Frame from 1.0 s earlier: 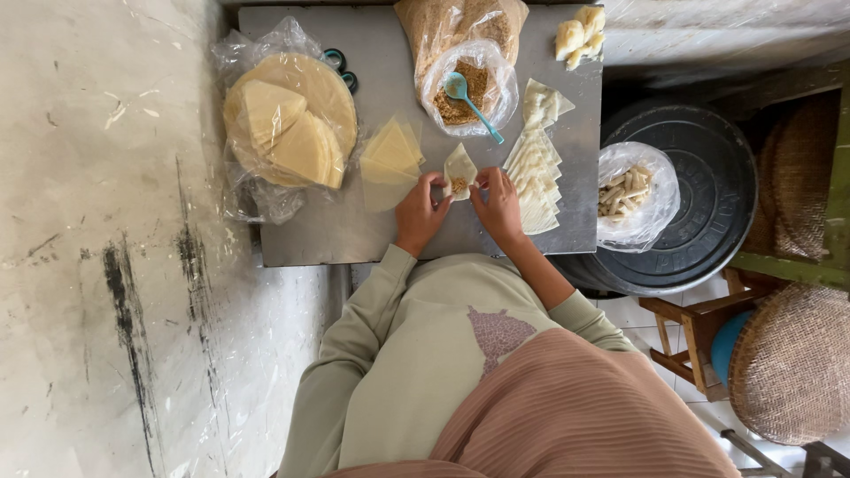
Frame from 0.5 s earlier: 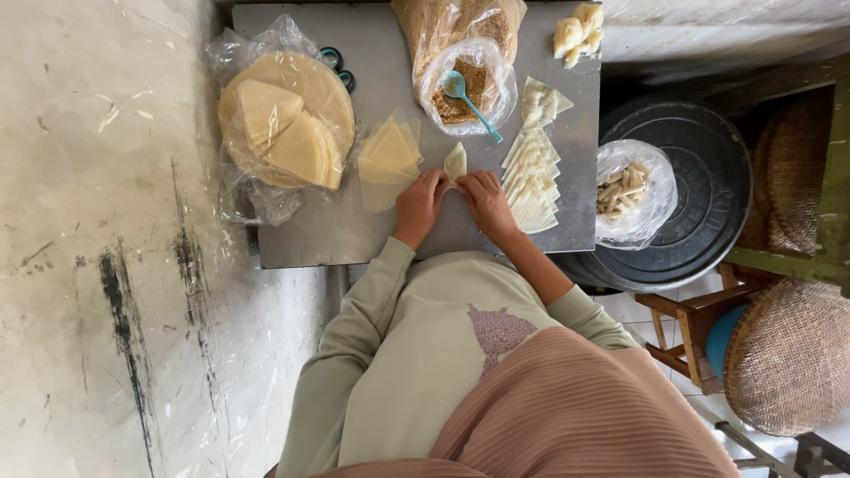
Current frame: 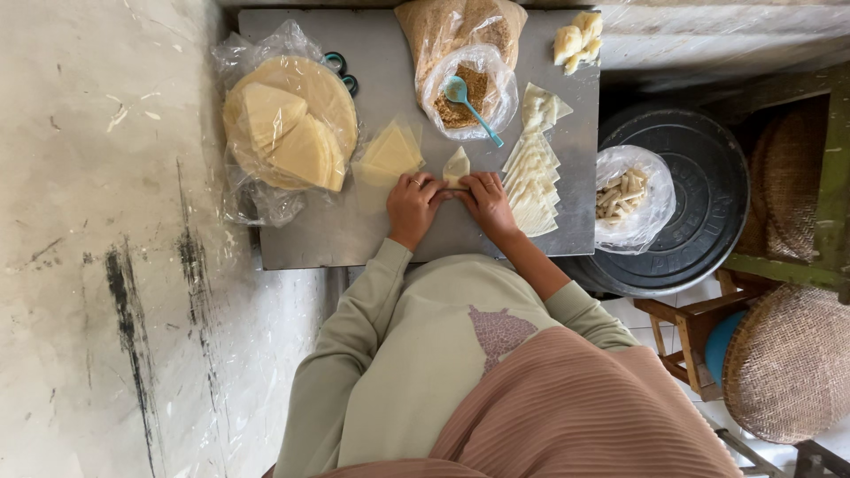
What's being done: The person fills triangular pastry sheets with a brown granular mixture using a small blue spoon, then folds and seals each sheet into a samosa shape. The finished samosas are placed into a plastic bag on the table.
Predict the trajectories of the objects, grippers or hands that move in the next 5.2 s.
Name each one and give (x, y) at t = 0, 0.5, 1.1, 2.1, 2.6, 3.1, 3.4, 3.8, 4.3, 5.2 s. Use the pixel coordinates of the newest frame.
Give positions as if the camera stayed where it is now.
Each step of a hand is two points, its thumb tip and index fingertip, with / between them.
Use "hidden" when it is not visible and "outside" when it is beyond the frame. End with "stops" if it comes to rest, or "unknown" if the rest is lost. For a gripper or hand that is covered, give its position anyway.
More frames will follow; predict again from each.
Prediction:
filled pastry sheet roll: (457, 175) (454, 171) (457, 199) (603, 210) hidden hidden hidden hidden hidden hidden
white triangular pastry sheet: (535, 219) (535, 219) (535, 219) (535, 219) (530, 223) (544, 208) (589, 170) (449, 185) (454, 189) (456, 190)
left hand: (450, 192)/(444, 185) (446, 181)/(443, 177) (452, 206)/(444, 204) (475, 235)/(482, 219) (499, 220)/(499, 217) (497, 224)/(498, 216) (467, 202)/(465, 195) (435, 188)/(425, 182) (438, 200)/(427, 193) (447, 204)/(433, 191)
right hand: (461, 193)/(464, 182) (458, 184)/(458, 179) (462, 210)/(466, 204) (592, 190)/(600, 186) (524, 237)/(529, 228) (553, 209)/(550, 206) (597, 163)/(596, 162) (463, 191)/(461, 176) (490, 144)/(493, 136) (511, 134)/(509, 126)

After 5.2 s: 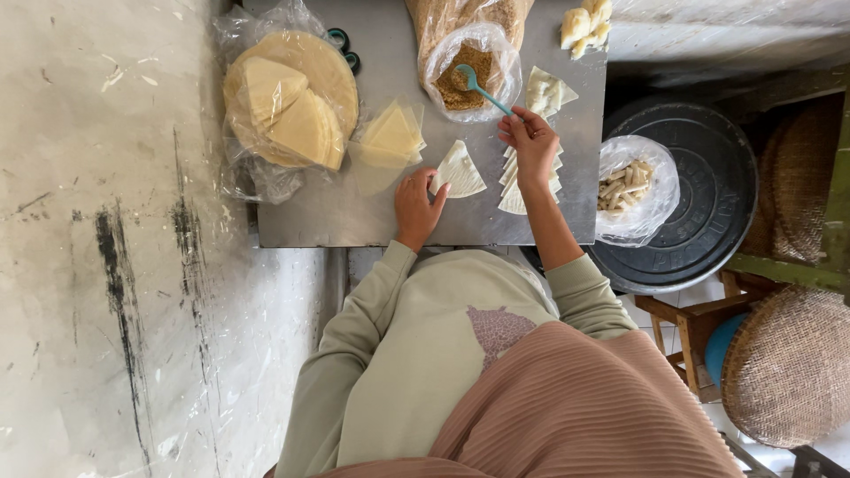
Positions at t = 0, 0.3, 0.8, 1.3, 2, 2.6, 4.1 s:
small blue plastic spoon: (483, 93) (490, 122) (478, 181) (478, 185) (479, 181) (474, 85) (474, 85)
right hand: (516, 117)/(514, 109) (525, 148)/(522, 139) (514, 199)/(511, 190) (515, 203)/(513, 196) (517, 201)/(515, 193) (484, 157)/(500, 141) (465, 174)/(468, 170)

